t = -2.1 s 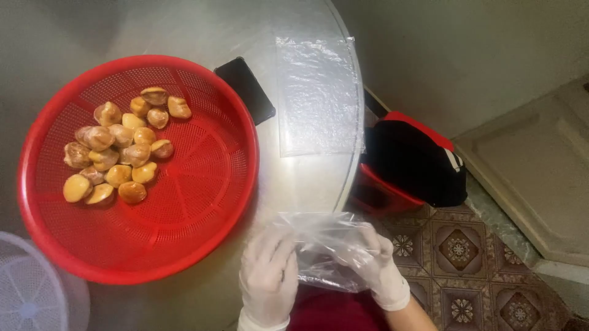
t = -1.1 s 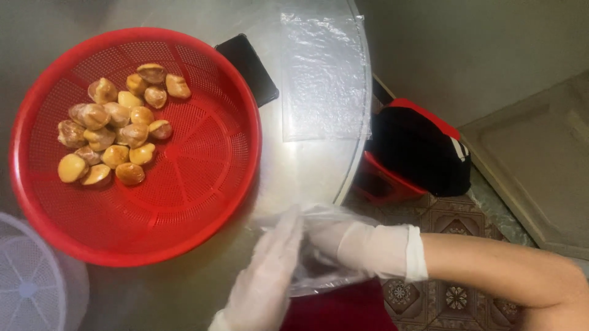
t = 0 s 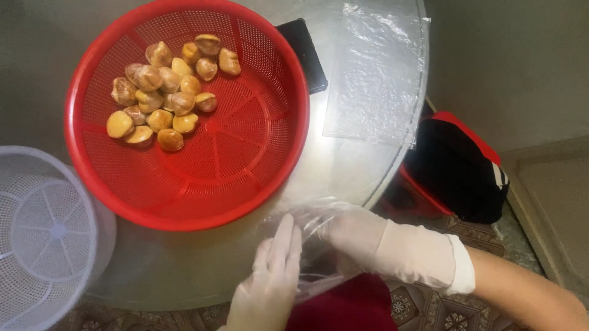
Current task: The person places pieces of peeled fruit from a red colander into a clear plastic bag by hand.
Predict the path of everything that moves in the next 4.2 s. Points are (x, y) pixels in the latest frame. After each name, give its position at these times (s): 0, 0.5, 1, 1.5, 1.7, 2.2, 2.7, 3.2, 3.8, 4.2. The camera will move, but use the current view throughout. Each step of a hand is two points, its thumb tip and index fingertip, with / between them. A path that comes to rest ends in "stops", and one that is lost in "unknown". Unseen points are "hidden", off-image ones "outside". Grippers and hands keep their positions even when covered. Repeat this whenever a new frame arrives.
clear plastic bag: (315, 246) (311, 248) (295, 246) (297, 247) (288, 254) (290, 245) (288, 249) (289, 248) (288, 248) (293, 242)
empty pale blue colander: (41, 234) (41, 234) (41, 234) (41, 234) (41, 234) (41, 234) (41, 234) (41, 234) (41, 234) (30, 242)
peeled yellow-tan fruit piece: (179, 103) (179, 103) (179, 103) (179, 103) (179, 103) (179, 103) (234, 198) (248, 221) (258, 237) (266, 237)
peeled golden-brown fruit piece: (205, 102) (205, 102) (205, 102) (205, 102) (195, 100) (207, 123) (210, 115) stops
left hand: (269, 254)/(291, 228) (261, 278)/(279, 232) (256, 256)/(263, 225) (265, 262)/(258, 234) (262, 264)/(256, 236) (262, 257)/(252, 230) (255, 259)/(253, 223) (255, 293)/(272, 248) (202, 279)/(194, 250) (117, 285)/(84, 269)
right hand: (337, 259)/(295, 232) (307, 261)/(306, 251) (294, 238)/(273, 246) (205, 104)/(204, 104) (177, 79)/(181, 91) (203, 122)/(205, 114) (237, 226)/(220, 197) (279, 278)/(255, 251) (277, 264)/(269, 261) (282, 242)/(274, 249)

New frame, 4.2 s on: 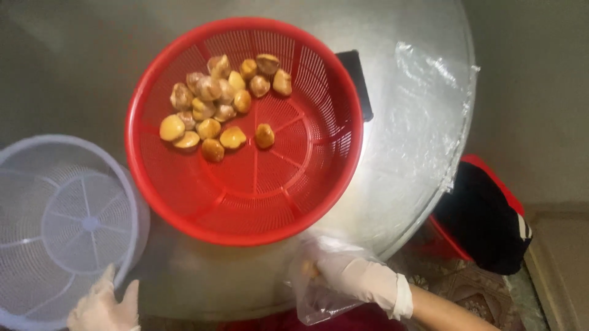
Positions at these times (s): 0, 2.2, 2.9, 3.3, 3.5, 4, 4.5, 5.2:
clear plastic bag: (331, 276) (327, 274) (341, 271) (334, 255) (340, 262) (344, 266) stops
peeled yellow-tan fruit piece: (310, 268) (304, 265) (322, 252) (318, 250) (317, 249) (314, 246) hidden hidden
left hand: (136, 286)/(109, 264) (180, 322)/(177, 305) (91, 260)/(63, 261) (337, 274)/(333, 246) (303, 262)/(322, 238) (317, 292)/(343, 251) (300, 294)/(329, 255) (310, 281)/(323, 248)
right hand: (320, 274)/(310, 279) (303, 274)/(300, 266) (327, 269)/(321, 264) (352, 287)/(361, 293) (319, 273)/(318, 257) (326, 249)/(323, 247) (333, 258)/(329, 268) (354, 286)/(340, 231)

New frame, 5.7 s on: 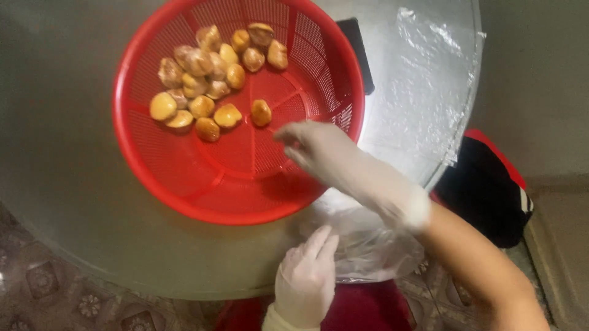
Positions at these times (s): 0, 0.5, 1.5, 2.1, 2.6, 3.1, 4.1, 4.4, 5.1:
clear plastic bag: (364, 244) (352, 249) (354, 245) (344, 235) (340, 238) (350, 245) (335, 246) (337, 242) (346, 237)
peeled golden-brown fruit piece: (260, 113) (253, 108) (350, 236) (332, 211) stops
peeled yellow fruit piece: (227, 116) (227, 116) (227, 116) (227, 116) (227, 116) (227, 116) (222, 117) (222, 117) (359, 239)
left hand: (322, 253)/(334, 235) (328, 259)/(334, 232) (318, 265)/(335, 230) (322, 252)/(336, 223) (316, 250)/(329, 217) (310, 253)/(326, 215) (310, 253)/(329, 217) (309, 251)/(329, 214) (317, 251)/(338, 211)
right hand: (289, 151)/(276, 136) (243, 111)/(253, 108) (354, 240)/(358, 256) (333, 222)/(334, 226) (364, 244)/(350, 217) (336, 180)/(319, 163) (222, 121)/(222, 112) (223, 120)/(222, 119) (358, 247)/(344, 235)

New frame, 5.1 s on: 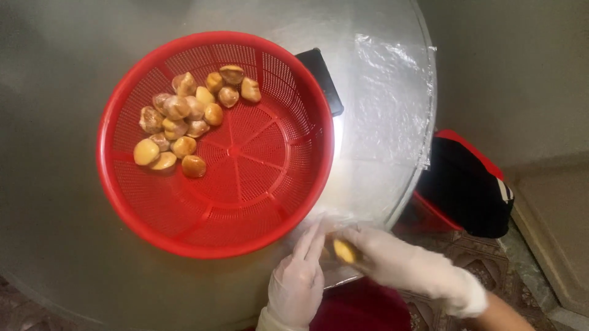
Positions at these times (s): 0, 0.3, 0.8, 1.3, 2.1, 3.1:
peeled pale orange fruit piece: (250, 90) (250, 90) (250, 90) (250, 90) (250, 90) (260, 121)
left hand: (308, 267)/(322, 226) (310, 280)/(323, 239) (308, 271)/(324, 236) (305, 266)/(324, 233) (348, 299)/(371, 282) (329, 274)/(339, 271)
right hand: (344, 258)/(330, 248) (351, 245)/(348, 245) (319, 221)/(325, 241) (328, 222)/(314, 230) (265, 116)/(259, 110) (253, 130)/(244, 121)

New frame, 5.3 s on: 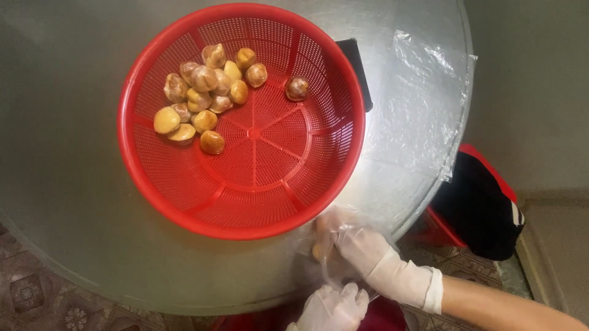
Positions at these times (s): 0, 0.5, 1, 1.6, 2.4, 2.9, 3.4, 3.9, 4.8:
clear plastic bag: (336, 250) (340, 249) (351, 250) (344, 247) (350, 249) (350, 252) (347, 253) (349, 249) (338, 267)
peeled pale orange fruit piece: (328, 223) (336, 222) (345, 220) stops
peeled brown and yellow fruit piece: (296, 88) (296, 88) (292, 86) (287, 90) (381, 239) (349, 247) (347, 248) hidden hidden
left hand: (347, 296)/(350, 301) (345, 299)/(352, 280) (337, 268)/(343, 274) (337, 271)/(331, 284) (338, 292)/(348, 281) (347, 292)/(335, 309) (351, 296)/(338, 316) (337, 301)/(349, 292) (116, 235)/(85, 231)
right hand: (354, 240)/(352, 241) (349, 242)/(340, 233) (303, 110)/(283, 90) (289, 103)/(282, 100) (377, 258)/(350, 238) (343, 258)/(343, 264) (343, 257)/(345, 263) (380, 232)/(367, 239) (320, 244)/(318, 235)

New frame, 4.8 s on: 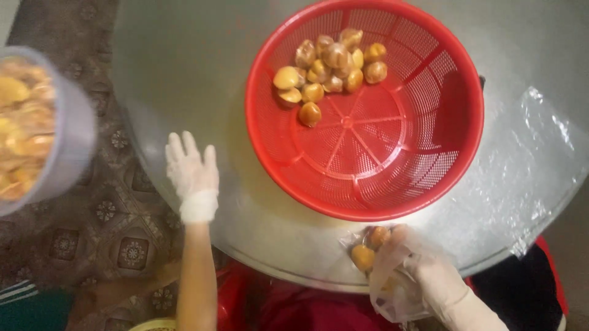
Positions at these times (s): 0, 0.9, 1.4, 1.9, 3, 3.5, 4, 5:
clear plastic bag: (398, 271) (400, 269) (400, 269) (400, 274) (407, 274) (411, 275) (412, 277) (407, 278)
peeled amber fruit piece: (309, 114) (309, 114) (309, 114) (308, 111) hidden (432, 271) stops
left hand: (210, 151)/(188, 136) (207, 167)/(208, 168) (283, 126)/(298, 118) (311, 109)/(312, 104) (376, 243)/(387, 241) (414, 267)/(413, 279) (389, 240)/(381, 245) (399, 284)/(398, 284)
right hand: (384, 244)/(382, 236) (455, 280)/(458, 265) (440, 283)/(448, 254) (437, 291)/(439, 264) (458, 302)/(459, 266) (461, 296)/(463, 268) (463, 300)/(468, 268) (467, 311)/(466, 276)

